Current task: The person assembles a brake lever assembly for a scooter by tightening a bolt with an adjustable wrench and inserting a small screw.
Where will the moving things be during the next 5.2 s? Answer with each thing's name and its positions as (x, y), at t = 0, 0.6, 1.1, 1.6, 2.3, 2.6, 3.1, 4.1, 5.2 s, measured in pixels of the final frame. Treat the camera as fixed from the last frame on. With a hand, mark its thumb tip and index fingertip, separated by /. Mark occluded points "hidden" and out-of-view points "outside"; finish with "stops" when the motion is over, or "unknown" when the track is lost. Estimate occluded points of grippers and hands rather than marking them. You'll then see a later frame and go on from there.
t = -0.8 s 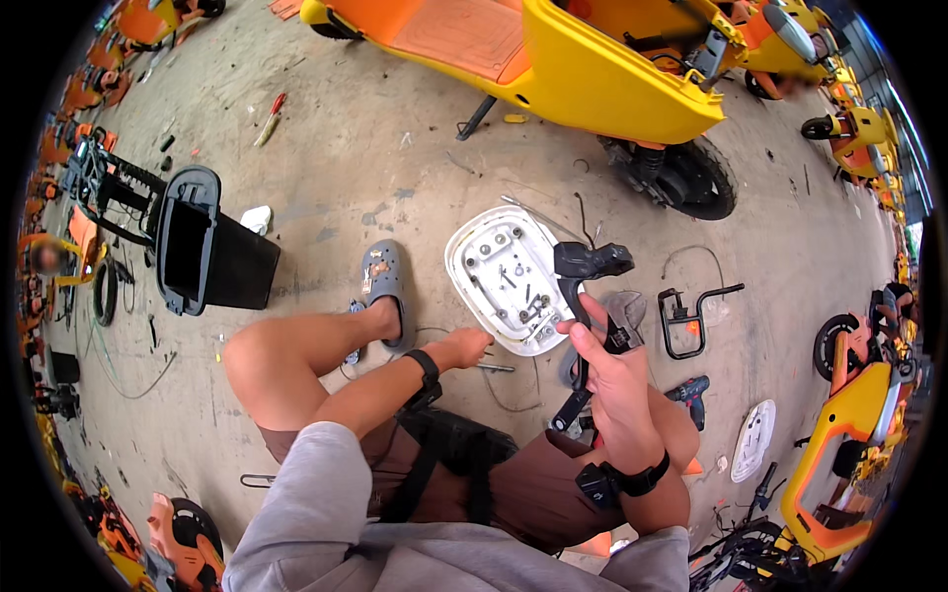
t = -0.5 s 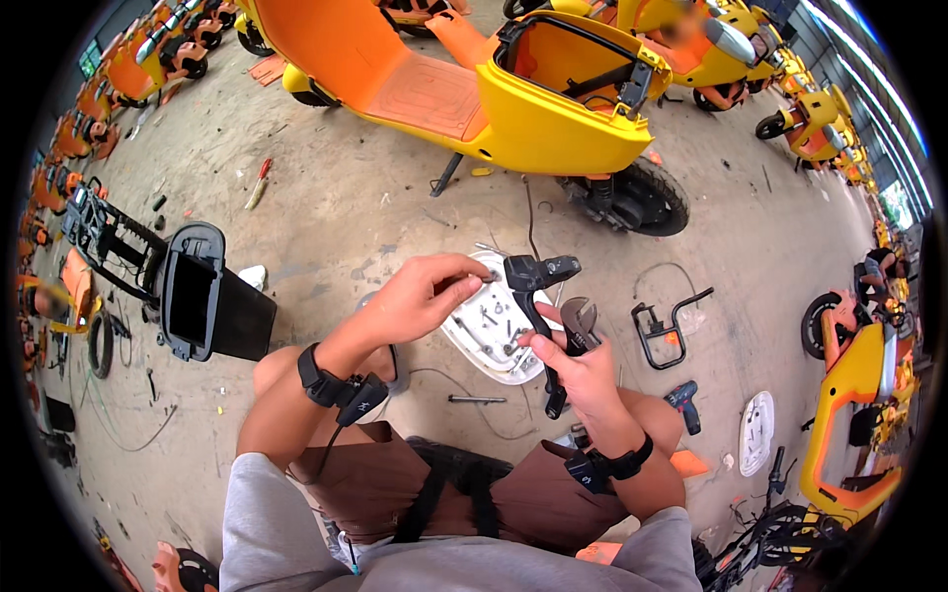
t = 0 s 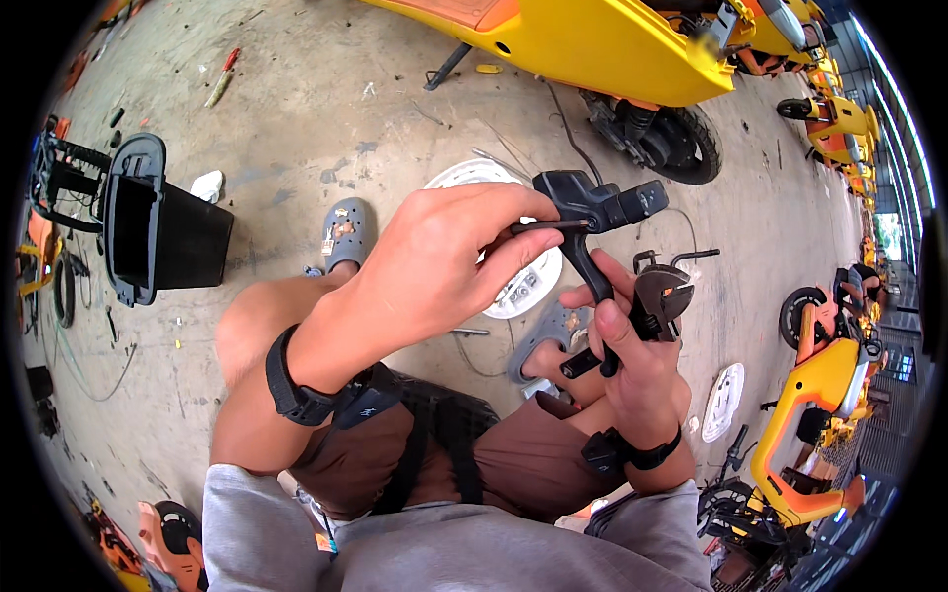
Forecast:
black brake lever assembly: (578, 212) (578, 209) (566, 218) (536, 215) (527, 220) (513, 214) (505, 217) (524, 213) (519, 239)
adjustable wrench: (652, 308) (636, 308) (596, 320) (556, 313) (534, 308) (522, 302) (511, 306) (512, 309) (587, 291)
thin dark hex key: (548, 225) (574, 223) (509, 230) (488, 229) hidden hidden hidden hidden hidden
left hand: (550, 238)/(547, 215) (553, 239)/(560, 221) (532, 234)/(518, 228) (531, 244)/(522, 176) (533, 231)/(506, 198) (512, 225)/(487, 206) (508, 218)/(481, 214) (505, 202)/(516, 181) (509, 228)/(509, 215)
right hand: (601, 303)/(595, 254) (575, 306)/(582, 256) (561, 318)/(578, 251) (532, 325)/(551, 255) (525, 322)/(537, 263) (515, 321)/(527, 259) (493, 314)/(529, 278) (492, 317)/(529, 281) (549, 332)/(598, 245)

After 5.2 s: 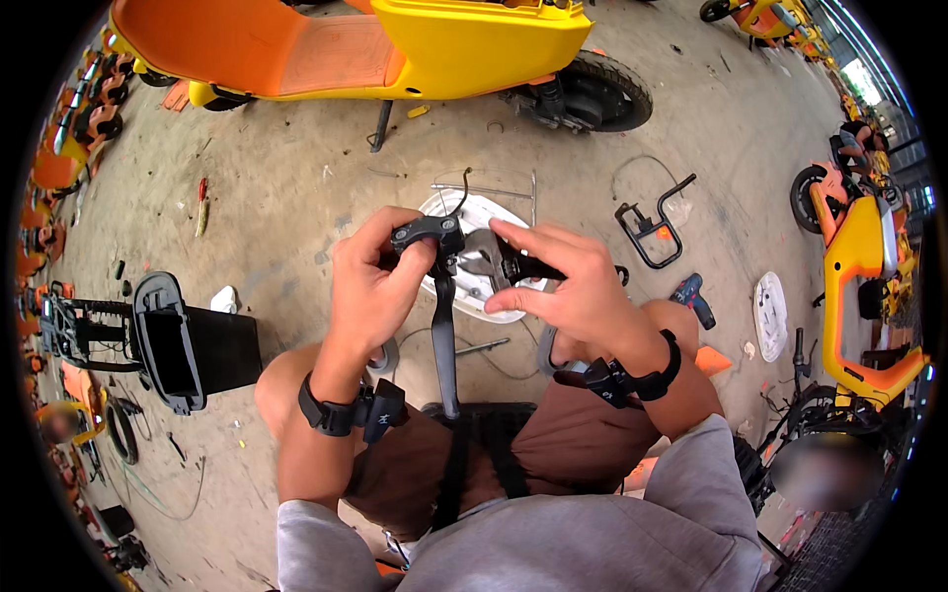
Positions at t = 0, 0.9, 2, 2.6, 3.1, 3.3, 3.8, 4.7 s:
black brake lever assembly: (438, 246) (436, 249) (486, 259) (511, 247) (497, 250) (492, 253) (482, 254) (441, 241)
adjustable wrench: (507, 262) (499, 272) (557, 236) (582, 235) (567, 237) (562, 243) (546, 246) (519, 242)
thin dark hex key: hidden hidden hidden (469, 271) (452, 276) (446, 279) hidden hidden
left hand: (426, 241)/(425, 231) (430, 233)/(433, 239) (467, 278)/(465, 245) (488, 273)/(475, 227) (483, 280)/(479, 208) (489, 282)/(485, 211) (503, 274)/(484, 238) (429, 234)/(427, 227)
right hand: (491, 308)/(499, 223) (502, 310)/(495, 239) (511, 243)/(506, 231) (542, 227)/(531, 217) (524, 235)/(518, 227) (518, 243)/(514, 234) (506, 248)/(504, 241) (491, 278)/(501, 199)

